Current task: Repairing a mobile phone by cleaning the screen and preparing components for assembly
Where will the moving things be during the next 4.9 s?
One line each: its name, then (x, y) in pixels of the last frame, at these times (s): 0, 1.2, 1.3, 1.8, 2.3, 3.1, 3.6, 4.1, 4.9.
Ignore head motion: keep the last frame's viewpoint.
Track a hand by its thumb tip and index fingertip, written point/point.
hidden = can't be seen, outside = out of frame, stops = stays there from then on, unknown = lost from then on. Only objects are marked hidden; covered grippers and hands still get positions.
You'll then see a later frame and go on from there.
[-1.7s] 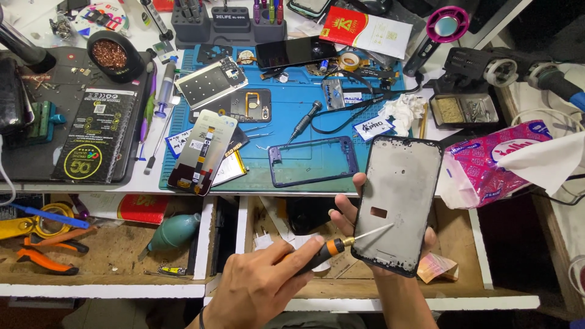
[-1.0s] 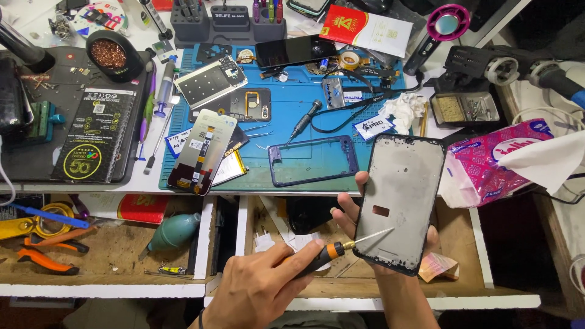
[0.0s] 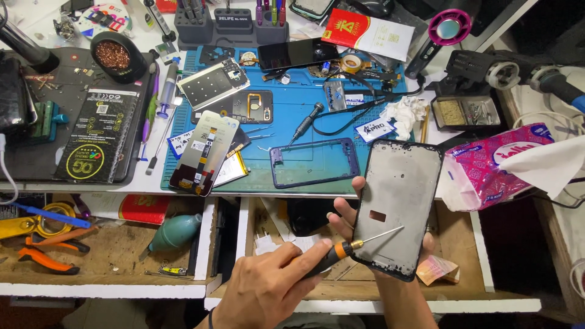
phone body with exposed silver plate: (398, 209) (394, 199) (396, 199) (404, 197) (409, 193) (403, 197) (397, 201) stops
orange and black rotary tool: (322, 260) (303, 258) (306, 257) (212, 256) (272, 294) (302, 281) (318, 282) (326, 284) (86, 278)
left hand: (317, 271)/(324, 239) (306, 275)/(304, 233) (308, 275)/(306, 233) (230, 283)/(215, 230) (267, 314)/(264, 269) (302, 303)/(300, 263) (314, 304)/(316, 265) (317, 300)/(319, 259) outside/(81, 287)
right hand: (428, 238)/(364, 182) (405, 235)/(381, 165) (406, 232)/(383, 164) (436, 221)/(391, 162) (422, 221)/(395, 160) (411, 229)/(389, 164) (407, 233)/(383, 166) (408, 236)/(376, 169) (417, 237)/(381, 174)

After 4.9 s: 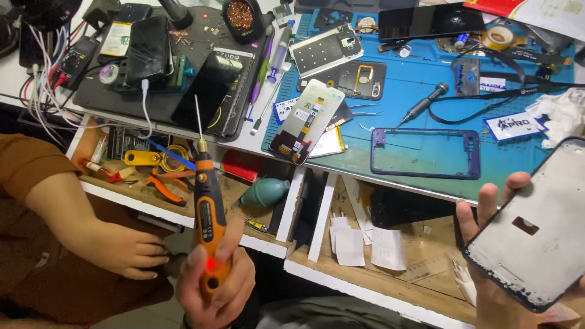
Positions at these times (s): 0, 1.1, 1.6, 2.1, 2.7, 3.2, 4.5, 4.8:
phone body with exposed silver plate: (547, 224) (573, 226) (569, 216) (574, 216) (485, 241) outside (569, 234) (567, 223)
orange and black rotary tool: (208, 215) (189, 198) hidden hidden hidden (220, 192) stops
white tissue sheet: outside outside outside outside outside (459, 216) (450, 267) (334, 213)
left hand: (199, 253)/(212, 222) (195, 210)/(190, 183) unknown
right hand: outside/(528, 184) outside/(546, 180) outside/(578, 175) outside/(541, 164) (526, 220)/(492, 191) outside/(552, 170) outside/(551, 186) outside/(544, 177)

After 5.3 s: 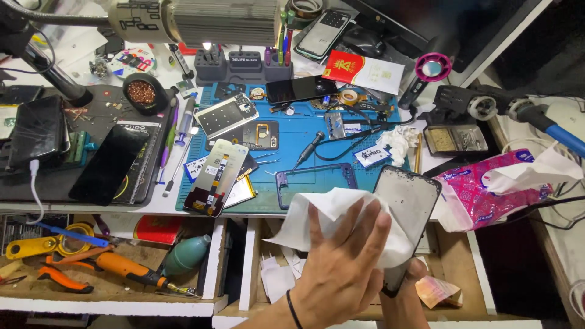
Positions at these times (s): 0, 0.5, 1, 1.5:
phone body with exposed silver plate: (402, 222) (391, 211) (391, 228) (409, 217)
white tissue sheet: (338, 224) (331, 214) (318, 255) (243, 250)
left hand: (375, 268)/(382, 218) (362, 263)/(358, 209) (341, 294)/(341, 251) (223, 252)/(204, 210)
right hand: (422, 298)/(368, 219) outside/(349, 262) (411, 264)/(375, 194) (433, 250)/(393, 185)

